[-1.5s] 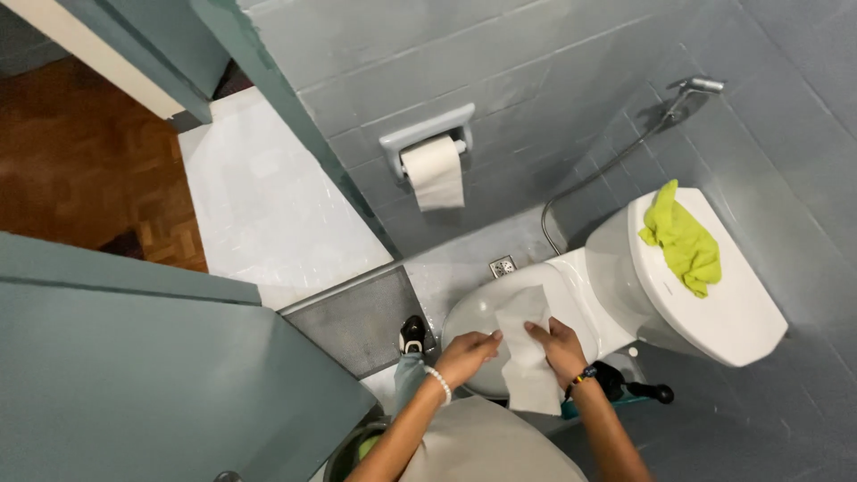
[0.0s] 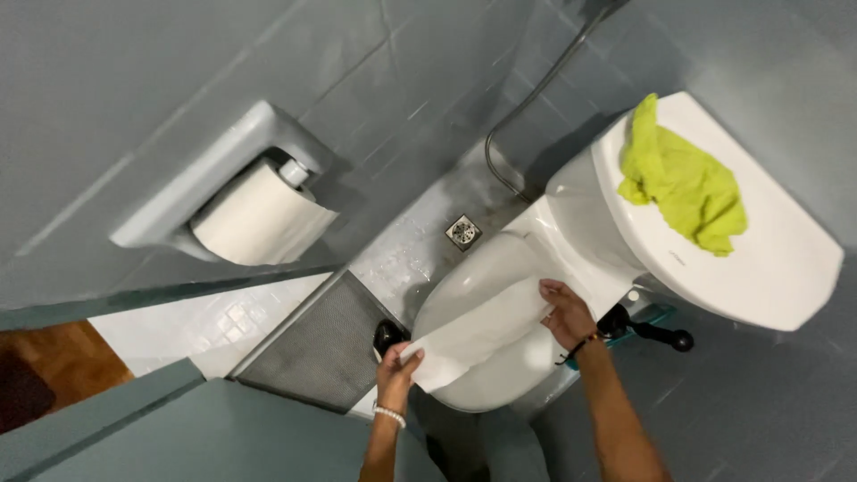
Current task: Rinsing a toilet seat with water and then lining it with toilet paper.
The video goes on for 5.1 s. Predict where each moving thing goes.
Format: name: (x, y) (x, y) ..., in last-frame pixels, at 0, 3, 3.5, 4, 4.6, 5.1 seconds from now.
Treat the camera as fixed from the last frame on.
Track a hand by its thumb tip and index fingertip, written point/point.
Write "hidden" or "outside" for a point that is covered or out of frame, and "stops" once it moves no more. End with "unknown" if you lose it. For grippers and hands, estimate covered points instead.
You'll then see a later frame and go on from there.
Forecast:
gray-green door with metal knob: (214, 439) (214, 439) outside outside outside outside
strip of white toilet paper: (479, 332) (443, 389) stops
left hand: (418, 356)/(415, 349) outside outside outside outside (200, 354)/(188, 347)
right hand: (547, 292)/(542, 283) (386, 446)/(377, 425) outside/(204, 471) outside outside (240, 298)/(232, 278)

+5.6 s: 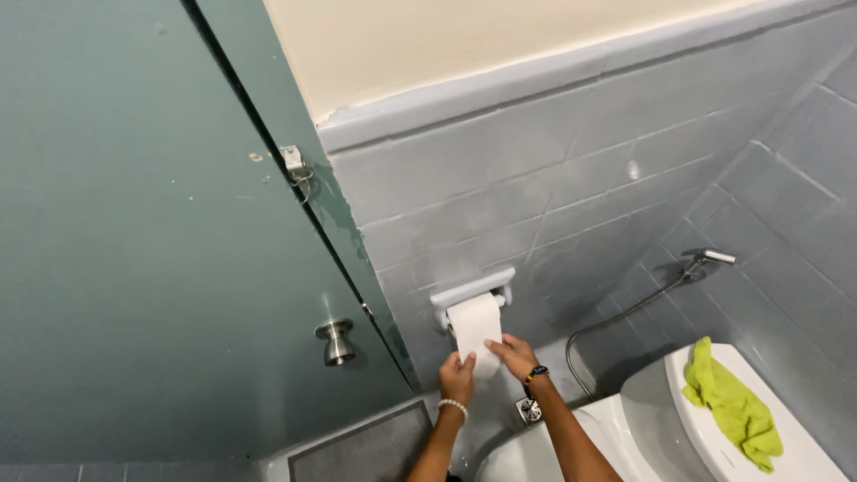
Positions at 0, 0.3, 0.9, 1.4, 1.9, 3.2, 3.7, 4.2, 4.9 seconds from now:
strip of white toilet paper: (478, 351) (490, 358) (518, 409) (546, 430) (569, 449) outside outside outside outside
left hand: (472, 357)/(472, 358) (481, 376)/(480, 389) (522, 456)/(524, 471) outside (538, 394)/(526, 386) outside outside outside outside
right hand: (491, 345)/(494, 347) (506, 363)/(515, 377) (551, 437)/(549, 446) outside outside outside outside outside outside/(624, 480)

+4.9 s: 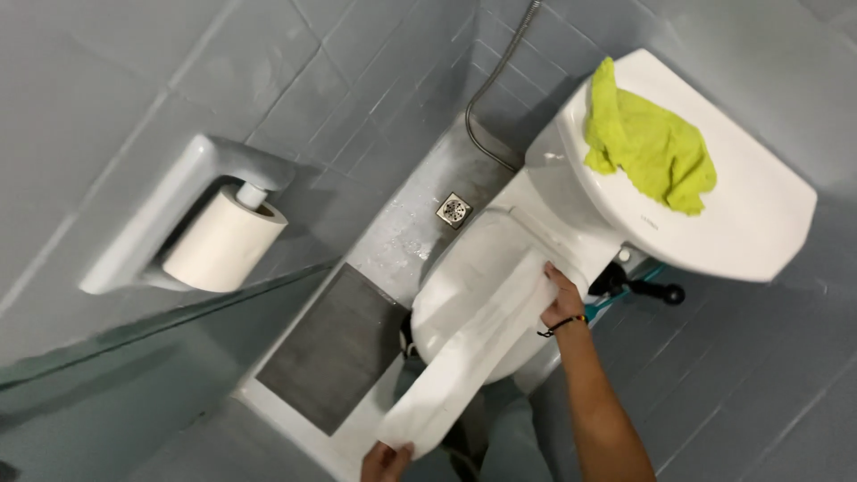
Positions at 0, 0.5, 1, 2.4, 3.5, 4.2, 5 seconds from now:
white toilet paper roll: (225, 240) (225, 240) (225, 240) (225, 240) (225, 240) (267, 246) (251, 243)
strip of white toilet paper: (471, 355) (476, 279) (480, 270) (486, 272) (393, 426) stops
left hand: (410, 449)/(404, 435) (422, 344)/(423, 357) (430, 337)/(434, 346) (452, 335)/(447, 334) (300, 315)/(283, 300) (283, 274)/(276, 270) (273, 299)/(255, 290)
right hand: (553, 268)/(547, 264) (546, 223)/(546, 217) (528, 208)/(531, 211) (517, 216)/(536, 209) (398, 277)/(389, 269) (307, 241)/(324, 229) (290, 267)/(290, 245)

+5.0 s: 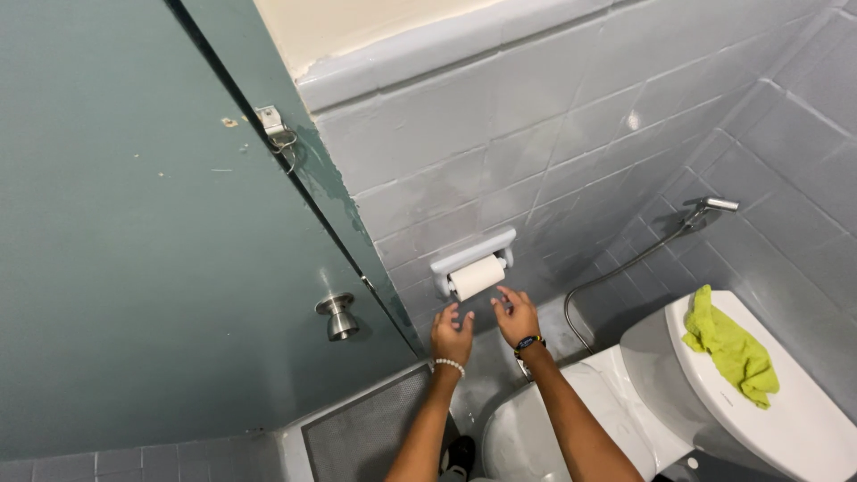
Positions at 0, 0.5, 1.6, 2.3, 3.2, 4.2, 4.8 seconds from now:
left hand: (471, 316)/(458, 307) (475, 311)/(461, 298) (471, 303)/(457, 289) (461, 308)/(457, 310) (462, 299)/(454, 298) (464, 302)/(453, 292) (470, 304)/(452, 299)
right hand: (493, 301)/(497, 289) (487, 290)/(487, 267) (484, 301)/(487, 293) (489, 293)/(491, 273) (492, 291)/(507, 278) (497, 284)/(503, 280) (502, 297)/(505, 294)

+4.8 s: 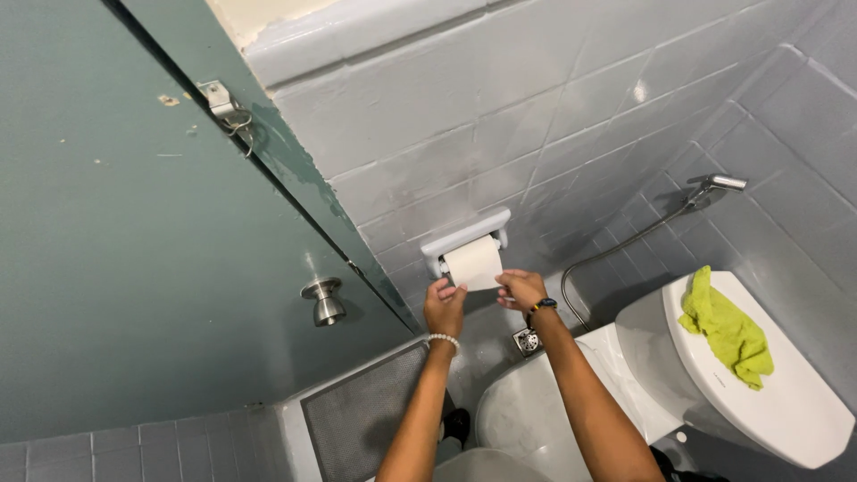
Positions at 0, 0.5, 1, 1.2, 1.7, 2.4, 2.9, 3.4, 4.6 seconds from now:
strip of white toilet paper: (478, 278) (483, 303) (498, 349) (498, 364) (519, 400) outside outside outside outside
left hand: (465, 288)/(447, 283) (473, 312)/(469, 320) (496, 388)/(495, 401) (512, 426)/(509, 440) outside outside outside outside outside
right hand: (498, 281)/(501, 277) (511, 317)/(509, 312) (538, 391)/(537, 389) (543, 409)/(535, 404) (516, 376)/(511, 373) (557, 455)/(566, 446) outside/(658, 470) outside/(688, 479) outside

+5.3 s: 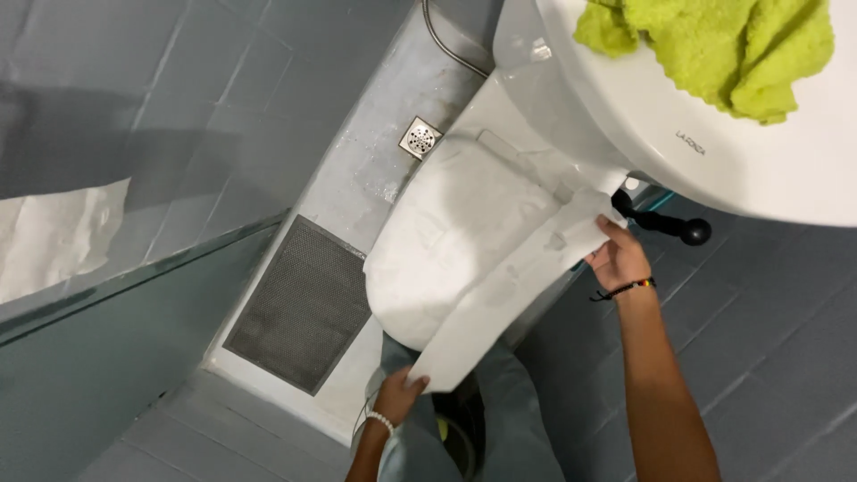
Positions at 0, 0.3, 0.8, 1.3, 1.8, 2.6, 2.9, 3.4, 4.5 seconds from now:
strip of white toilet paper: (509, 288) (507, 270) (518, 273) (515, 275) (505, 288) (516, 310) stops
strip of white toilet paper: hidden hidden hidden hidden hidden hidden hidden (148, 272) (250, 414)
left hand: (425, 381)/(423, 376) (433, 363)/(430, 357) (427, 354)/(424, 355) (419, 366)/(415, 372) (433, 363)/(437, 359) (446, 358)/(442, 347) (316, 322)/(300, 311) (140, 297)/(140, 308) outside
right hand: (604, 223)/(590, 215) (595, 198)/(585, 198) (601, 199)/(602, 197) (606, 199)/(616, 194) (562, 224)/(567, 210) (497, 323)/(501, 307) (386, 311)/(388, 291) (168, 255)/(183, 234) outside/(384, 454)

